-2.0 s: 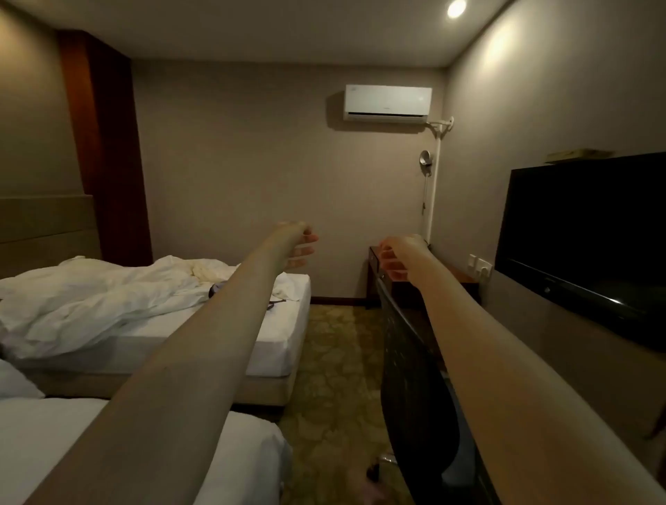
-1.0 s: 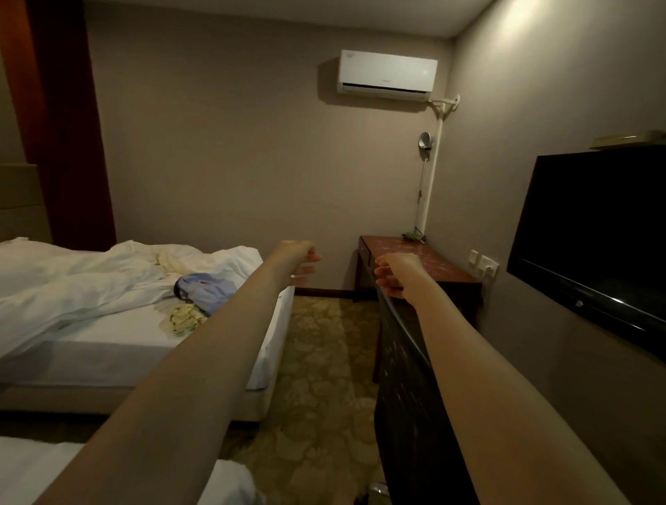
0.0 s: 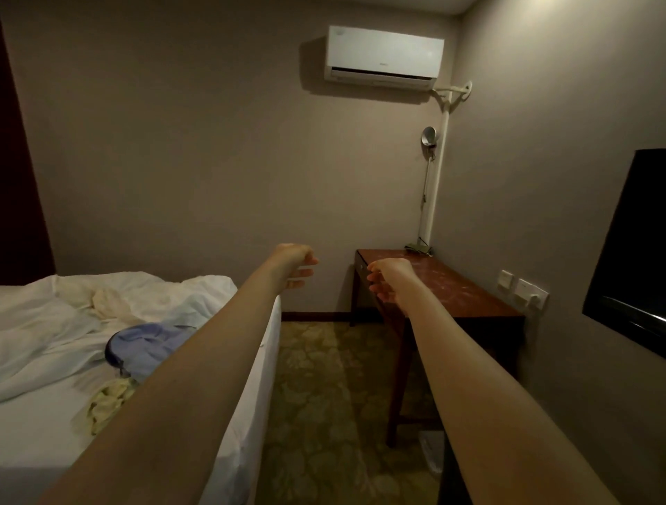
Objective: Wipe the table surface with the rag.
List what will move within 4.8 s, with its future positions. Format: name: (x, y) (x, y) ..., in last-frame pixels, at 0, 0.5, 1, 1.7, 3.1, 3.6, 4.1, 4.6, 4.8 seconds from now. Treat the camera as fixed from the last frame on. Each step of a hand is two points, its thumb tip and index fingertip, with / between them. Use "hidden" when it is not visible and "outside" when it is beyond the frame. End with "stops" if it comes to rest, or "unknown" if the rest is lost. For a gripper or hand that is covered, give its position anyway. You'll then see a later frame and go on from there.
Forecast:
left hand: (311, 254)/(314, 255) (340, 244)/(342, 245) (363, 231)/(365, 231) (360, 221)/(362, 221) (375, 213)/(375, 212) (387, 218)/(387, 218) (401, 227)/(401, 226) (409, 241)/(409, 240) (412, 243)/(413, 244)
right hand: (377, 271)/(369, 273) (375, 254)/(371, 255) (389, 244)/(386, 244) (380, 228)/(379, 229) (390, 223)/(390, 224) (402, 227)/(401, 227) (411, 235)/(410, 236) (414, 245)/(419, 242) (414, 250)/(420, 246)

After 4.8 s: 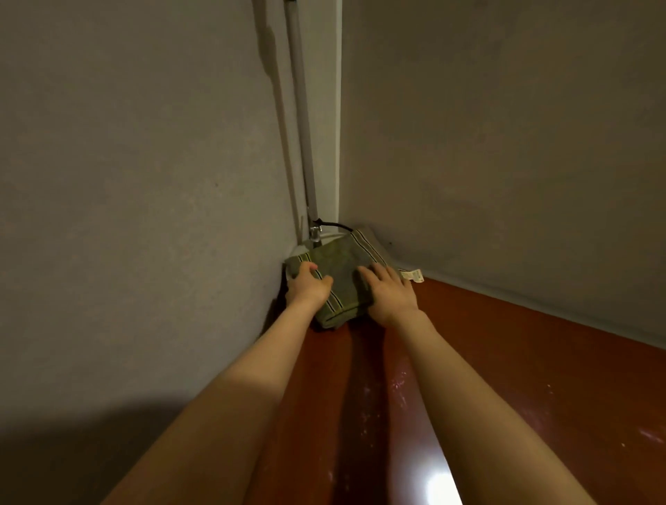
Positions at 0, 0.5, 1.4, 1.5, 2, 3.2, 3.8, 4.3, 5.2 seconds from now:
green striped rag: (340, 277) (352, 278) (425, 313) (424, 315) (394, 345) (306, 405) outside outside outside
left hand: (328, 275)/(316, 268) (344, 280)/(321, 271) (424, 294)/(421, 266) (422, 296)/(420, 269) (389, 329)/(392, 300) (293, 406)/(292, 366) outside outside outside
right hand: (369, 306)/(360, 264) (386, 291)/(377, 273) (433, 297)/(434, 273) (430, 299)/(432, 276) (398, 337)/(401, 307) (301, 409)/(307, 371) outside outside outside

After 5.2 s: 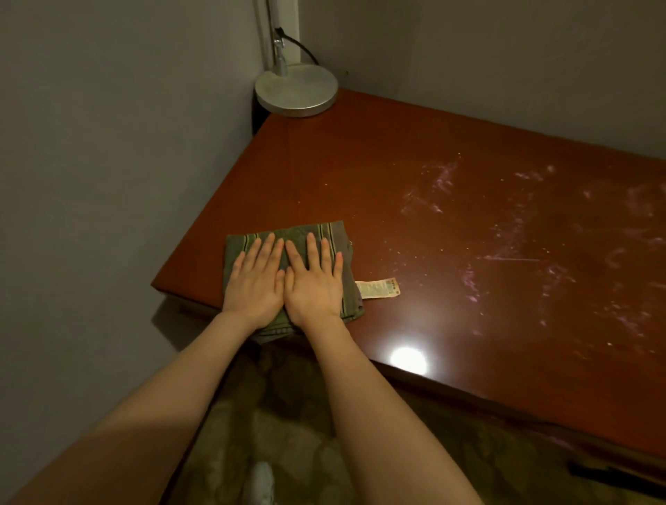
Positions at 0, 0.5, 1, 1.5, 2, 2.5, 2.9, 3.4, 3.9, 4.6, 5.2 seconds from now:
green striped rag: (290, 279) (379, 300) (479, 326) (518, 333) (417, 321) (333, 262) (325, 208) (331, 194) (397, 221) (546, 270) (542, 270)
left hand: (281, 264)/(277, 232) (375, 282)/(370, 248) (480, 305)/(474, 268) (517, 314)/(513, 278) (412, 309)/(406, 267) (321, 242)/(324, 213) (313, 187)/(320, 167) (324, 178)/(328, 160) (392, 203)/(387, 180) (542, 250)/(543, 222) (522, 229)/(498, 211)
right hand: (287, 265)/(290, 236) (380, 285)/(383, 255) (483, 310)/(486, 279) (521, 317)/(525, 285) (415, 308)/(413, 267) (322, 254)/(330, 241) (314, 195)/(326, 186) (325, 175)/(336, 161) (397, 204)/(395, 185) (549, 253)/(552, 233) (577, 234)/(591, 222)

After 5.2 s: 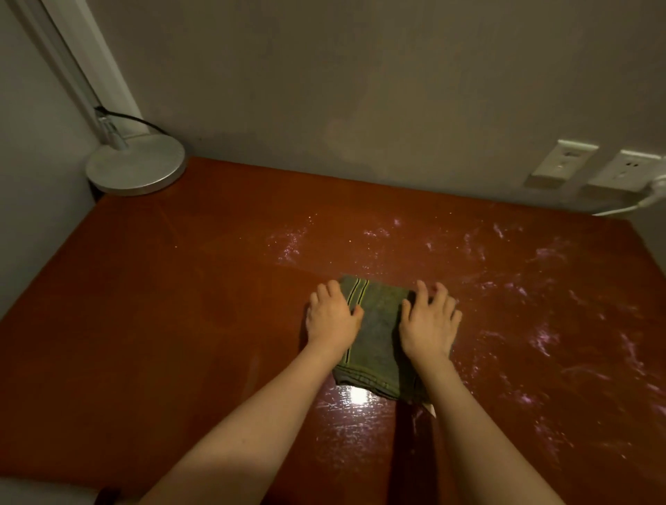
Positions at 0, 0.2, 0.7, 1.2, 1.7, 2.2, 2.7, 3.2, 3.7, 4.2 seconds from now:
green striped rag: (382, 338) (384, 338) (294, 264) (167, 248) (191, 259) (217, 259) (351, 265) (406, 276) (402, 279) (329, 242)
left hand: (357, 300)/(338, 282) (357, 300)/(330, 296) (264, 255)/(255, 253) (144, 221)/(132, 225) (173, 233)/(171, 205) (197, 230)/(188, 202) (344, 235)/(338, 209) (403, 248)/(399, 222) (383, 248)/(368, 240) (310, 213)/(307, 207)
right hand: (407, 298)/(422, 282) (419, 301)/(428, 297) (343, 233)/(351, 234) (207, 197)/(222, 204) (178, 236)/(181, 211) (205, 247)/(209, 232) (344, 244)/(346, 231) (401, 252)/(405, 241) (412, 249)/(427, 236) (350, 222)/(351, 212)

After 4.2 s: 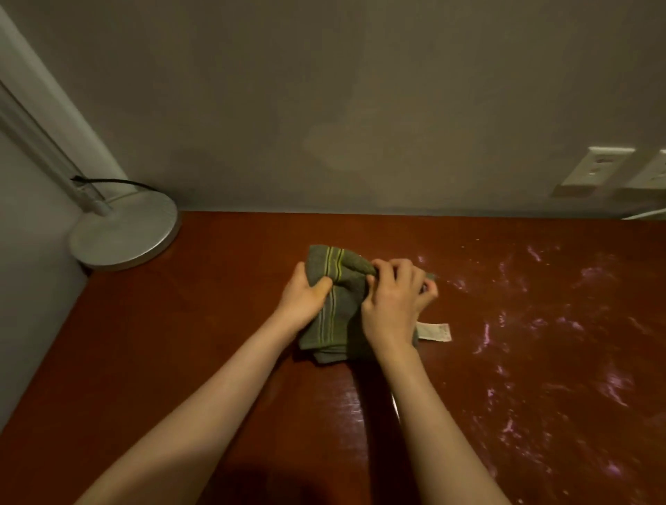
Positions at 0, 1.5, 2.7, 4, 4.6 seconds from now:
green striped rag: (354, 305) (282, 243) (480, 282) (425, 385) outside
left hand: (327, 273)/(322, 264) (258, 227)/(254, 210) (461, 266)/(449, 233) (394, 364)/(364, 341) outside/(274, 498)
right hand: (375, 282)/(375, 268) (261, 228)/(268, 209) (484, 261)/(487, 242) (468, 347)/(493, 348) outside/(404, 499)

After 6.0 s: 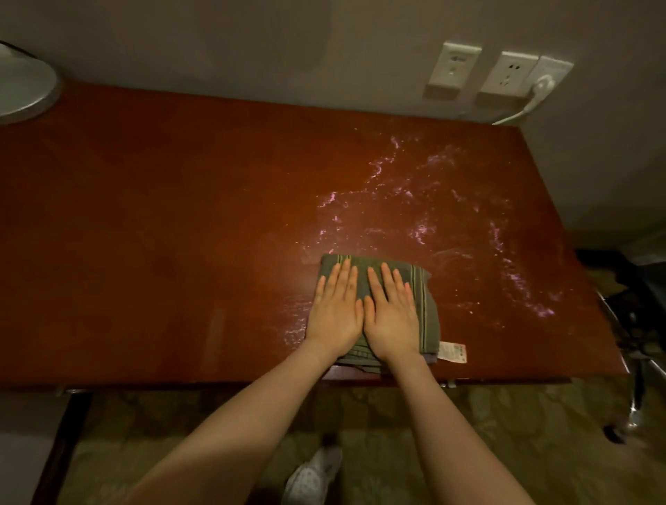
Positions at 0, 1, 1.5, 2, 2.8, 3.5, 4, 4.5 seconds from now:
green striped rag: (375, 312) (428, 312) (323, 249) (198, 209) (231, 215) (405, 236) (414, 240) (404, 227)
left hand: (363, 291)/(352, 259) (404, 281)/(396, 282) (290, 224)/(270, 210) (169, 179)/(161, 171) (209, 193)/(203, 165) (395, 212)/(387, 187) (387, 203)/(367, 186) (376, 199)/(372, 196)
right hand: (366, 293)/(372, 263) (455, 285)/(476, 273) (347, 219)/(371, 200) (222, 181)/(243, 165) (213, 191)/(220, 174) (401, 215)/(400, 196) (433, 219)/(441, 191) (432, 208)/(433, 195)

